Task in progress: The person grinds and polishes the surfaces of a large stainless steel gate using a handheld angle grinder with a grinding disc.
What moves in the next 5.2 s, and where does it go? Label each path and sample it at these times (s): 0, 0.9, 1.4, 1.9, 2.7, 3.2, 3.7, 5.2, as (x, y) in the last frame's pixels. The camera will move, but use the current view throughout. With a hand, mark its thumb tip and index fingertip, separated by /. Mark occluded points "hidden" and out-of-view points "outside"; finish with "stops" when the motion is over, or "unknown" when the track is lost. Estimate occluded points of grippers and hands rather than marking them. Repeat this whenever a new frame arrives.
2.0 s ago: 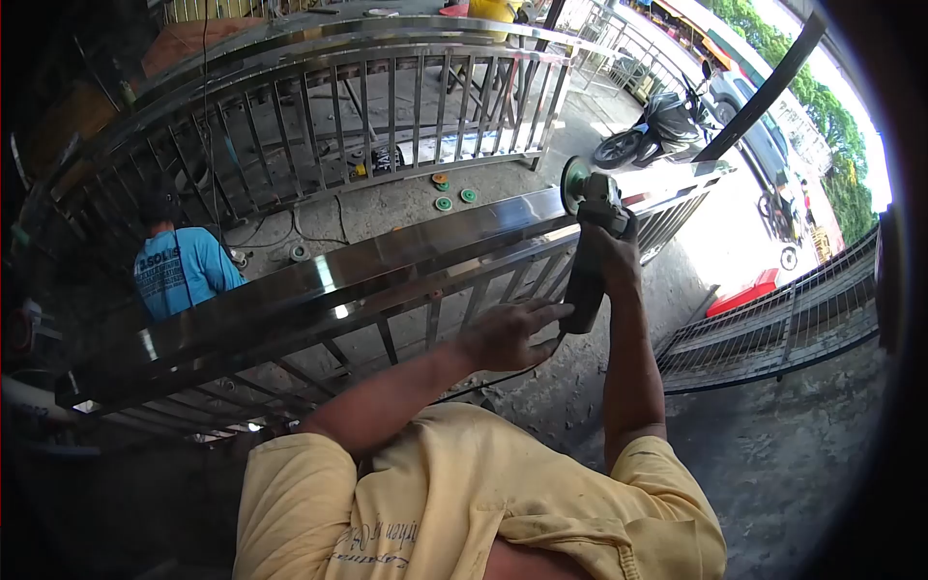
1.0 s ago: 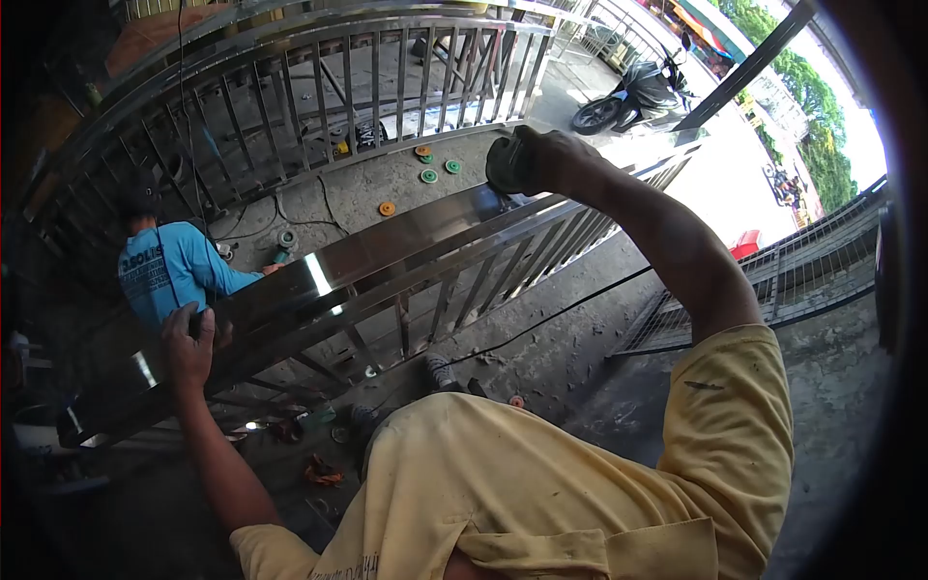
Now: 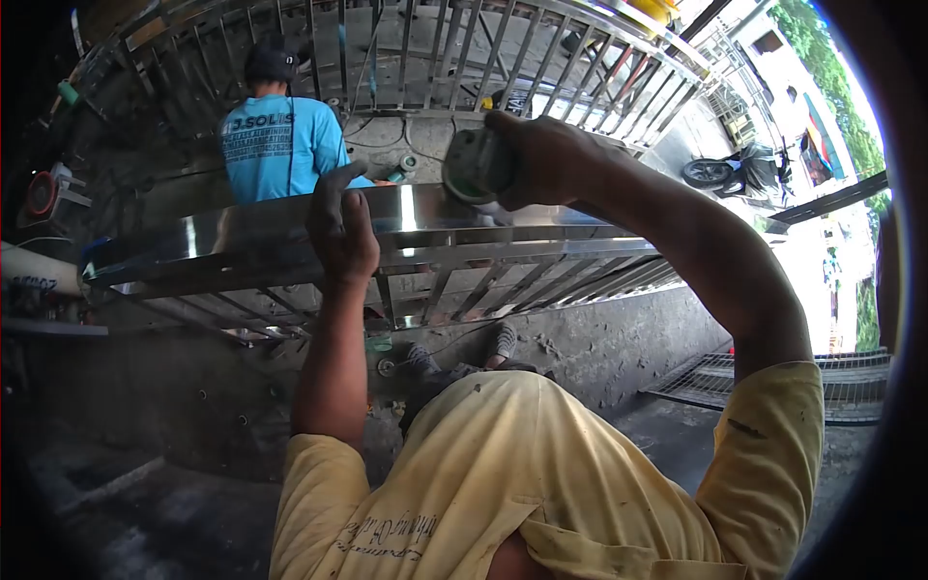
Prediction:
angle grinder with green disc: (487, 165) (629, 201) (440, 176) (649, 218) (674, 234) (593, 203) (727, 231) (669, 246)
left hand: (360, 189)/(359, 172) (321, 255)/(301, 227) (319, 246)/(293, 224) (324, 252)/(301, 230) (318, 246)/(297, 224) (314, 245)/(293, 225) (313, 249)/(301, 238) (303, 243)/(299, 231)
right hand: (511, 200)/(490, 122) (617, 215)/(637, 156) (445, 218)/(445, 131) (628, 217)/(654, 174) (654, 232)/(682, 192) (586, 240)/(611, 174) (718, 214)/(741, 209) (662, 237)/(668, 209)

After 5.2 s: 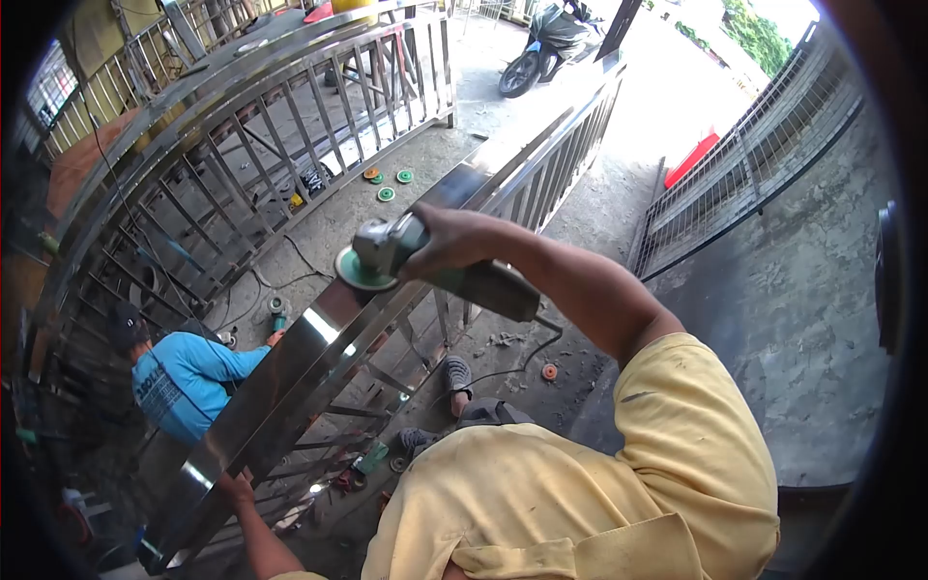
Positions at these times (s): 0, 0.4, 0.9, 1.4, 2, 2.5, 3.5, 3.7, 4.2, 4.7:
angle grinder with green disc: (435, 264) (537, 168) (431, 256) (533, 155) (493, 186) (393, 349) (465, 291) (398, 351) (440, 304) (411, 334)
right hand: (406, 277)/(414, 221) (508, 156)/(509, 154) (409, 268)/(410, 212) (508, 136)/(512, 147) (466, 183)/(467, 168) (401, 381)/(384, 306) (439, 289)/(459, 250) (381, 367)/(387, 314) (411, 311)/(436, 260) (391, 348)/(406, 297)

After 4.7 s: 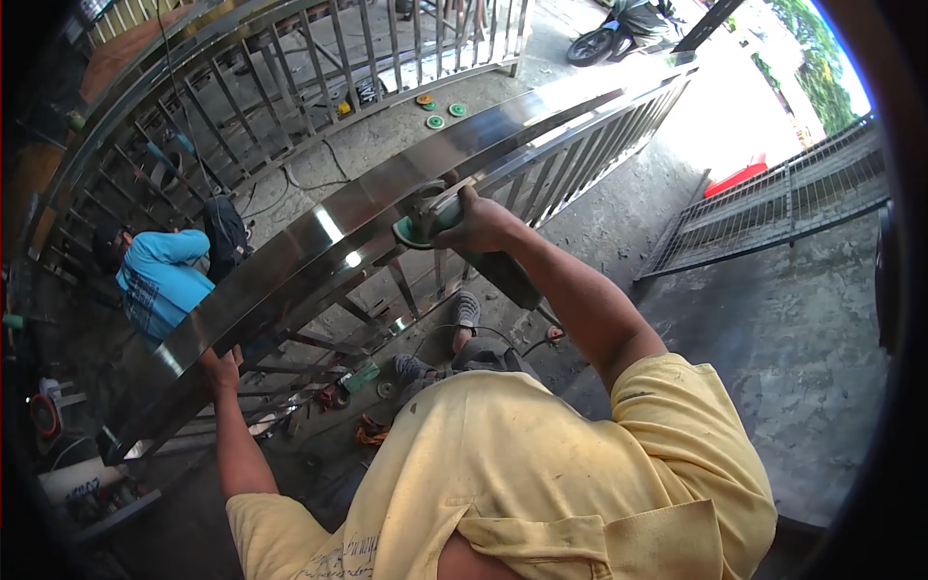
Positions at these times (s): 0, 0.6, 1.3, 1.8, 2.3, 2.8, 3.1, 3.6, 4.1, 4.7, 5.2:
angle grinder with green disc: (458, 235) (586, 161) (617, 140) (585, 151) (515, 199) (395, 283) (342, 315) (459, 246) (312, 355) (300, 373) (392, 307)
left hand: (224, 339)/(218, 339) (238, 327)/(225, 328) (279, 299)/(257, 307) (289, 294)/(269, 306) (428, 281)/(422, 279) (431, 307)/(443, 286) (393, 335)/(393, 308) (487, 260)/(507, 253) (313, 378)/(340, 365) (286, 390)/(313, 379) (405, 325)/(425, 319)
right hand: (437, 242)/(461, 199) (566, 149)/(580, 133) (601, 129)/(613, 119) (574, 148)/(581, 127) (499, 207)/(504, 151) (371, 294)/(397, 229) (328, 335)/(351, 269) (436, 241)/(454, 218) (290, 349)/(273, 348) (268, 361)/(298, 334) (385, 297)/(386, 288)

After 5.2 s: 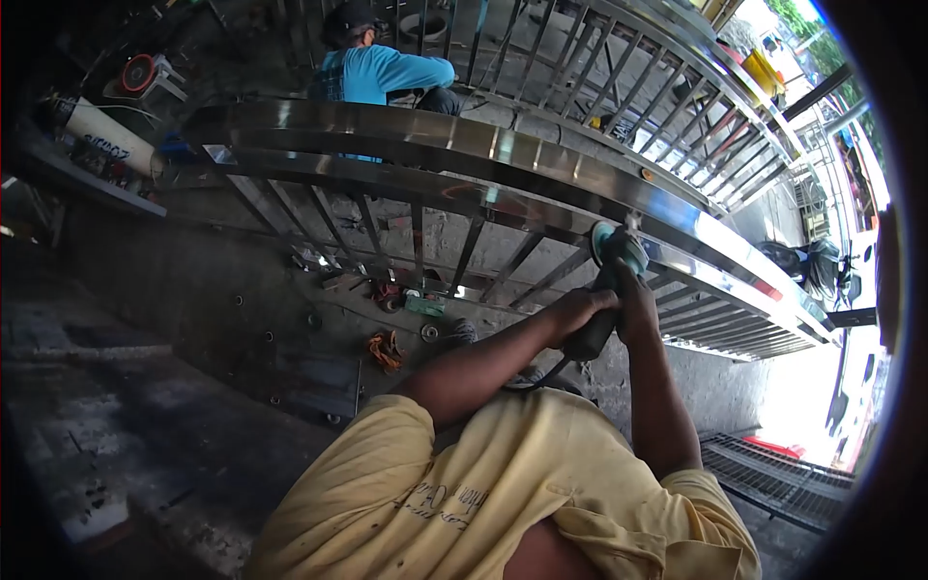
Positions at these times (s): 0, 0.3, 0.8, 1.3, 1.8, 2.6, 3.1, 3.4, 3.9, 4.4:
angle grinder with green disc: (609, 278) (600, 306) (474, 394) (487, 422) (470, 421) (468, 392) (665, 338) (710, 341) (698, 309) (725, 308)
left hand: (613, 297)/(615, 308) (590, 352)/(590, 343) (483, 410)/(467, 413) (499, 438)/(482, 440) (488, 427)/(485, 436) (476, 421)/(458, 419) (646, 388)/(637, 358) (686, 390)/(684, 348) (670, 246)/(686, 212) (645, 226)/(661, 184)
right hand: (619, 267)/(611, 264) (599, 309)/(581, 314) (638, 460)/(632, 467) (641, 406)/(639, 403) (639, 430)/(640, 429) (615, 376)/(615, 388) (672, 342)/(663, 327) (712, 344)/(713, 334) (685, 315)/(705, 311) (727, 299)/(733, 316)

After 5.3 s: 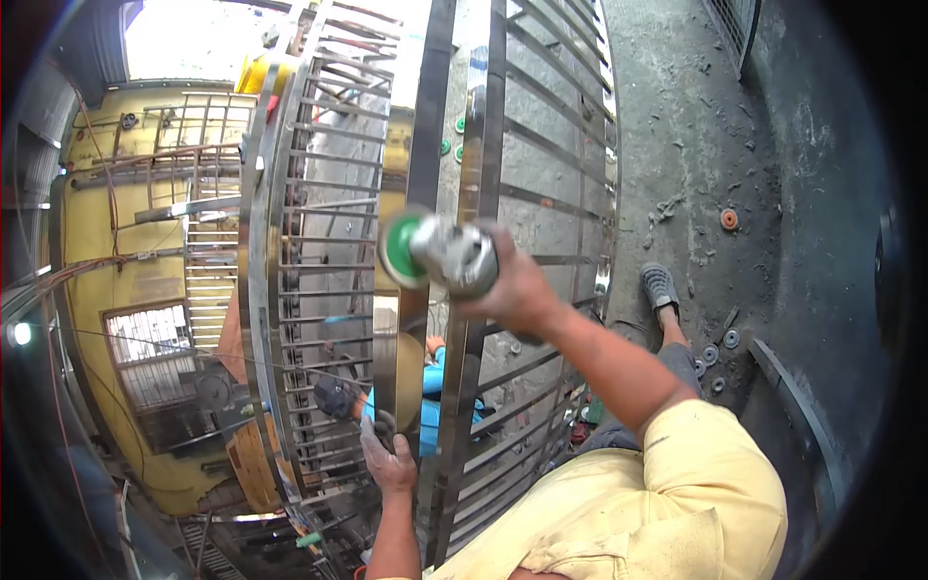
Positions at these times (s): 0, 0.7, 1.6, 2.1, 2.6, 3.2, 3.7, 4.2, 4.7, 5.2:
angle grinder with green disc: (464, 264) (484, 194) (480, 213) (446, 412) (437, 460) (435, 462) (446, 470) (453, 432) (474, 230) (426, 289)
left hand: (403, 436)/(365, 417) (403, 433)/(370, 415) (386, 467)/(368, 447) (371, 479)/(368, 448) (350, 484)/(357, 451) (352, 489)/(356, 453) (356, 489)/(354, 453) (366, 483)/(360, 449) (409, 461)/(367, 441) (405, 495)/(371, 482)
right hand: (455, 309)/(473, 224) (471, 225)/(496, 159) (458, 233)/(493, 180) (461, 436)/(454, 387) (458, 476)/(444, 439) (456, 481)/(442, 445) (469, 487)/(451, 450) (461, 455)/(466, 411) (461, 261)/(489, 196) (427, 335)/(441, 251)

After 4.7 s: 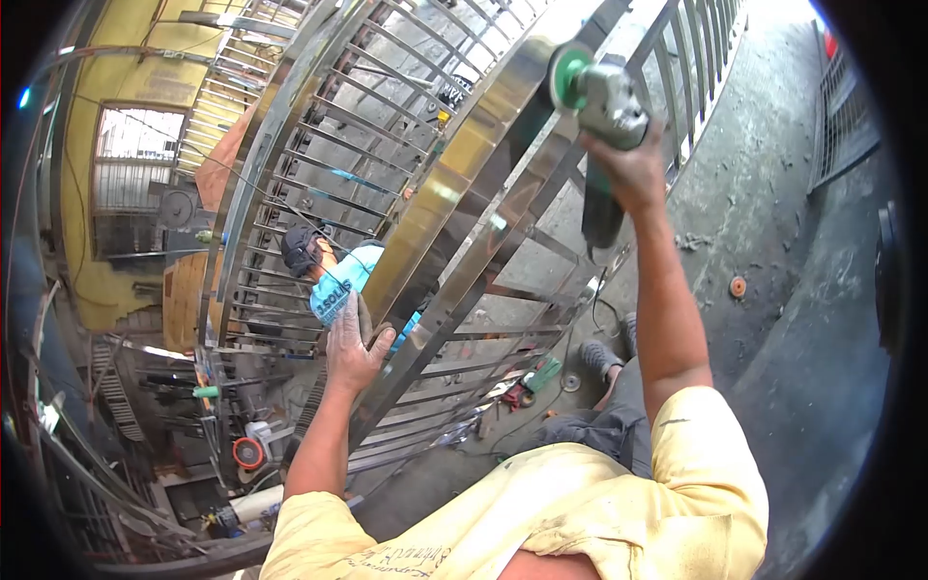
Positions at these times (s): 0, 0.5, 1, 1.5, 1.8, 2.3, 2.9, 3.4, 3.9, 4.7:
angle grinder with green disc: (606, 123) (566, 134) (503, 239) (479, 317) (381, 411) (429, 348) (397, 397) (372, 425) (461, 330) (544, 424)
left hand: (390, 333)/(350, 292) (359, 374)/(322, 346) (348, 380)/(327, 352) (318, 417)/(309, 394) (308, 419)/(307, 393) (311, 418)/(310, 394) (298, 419)/(308, 396) (291, 424)/(304, 393) (313, 422)/(305, 390) (351, 409)/(312, 372)
right hand: (582, 140)/(631, 107) (543, 177)/(597, 111) (483, 287)/(535, 225) (455, 340)/(503, 295) (383, 438)/(392, 399) (412, 375)/(453, 339) (404, 426)/(416, 385) (380, 448)/(383, 413) (443, 357)/(486, 315) (527, 432)/(555, 378)

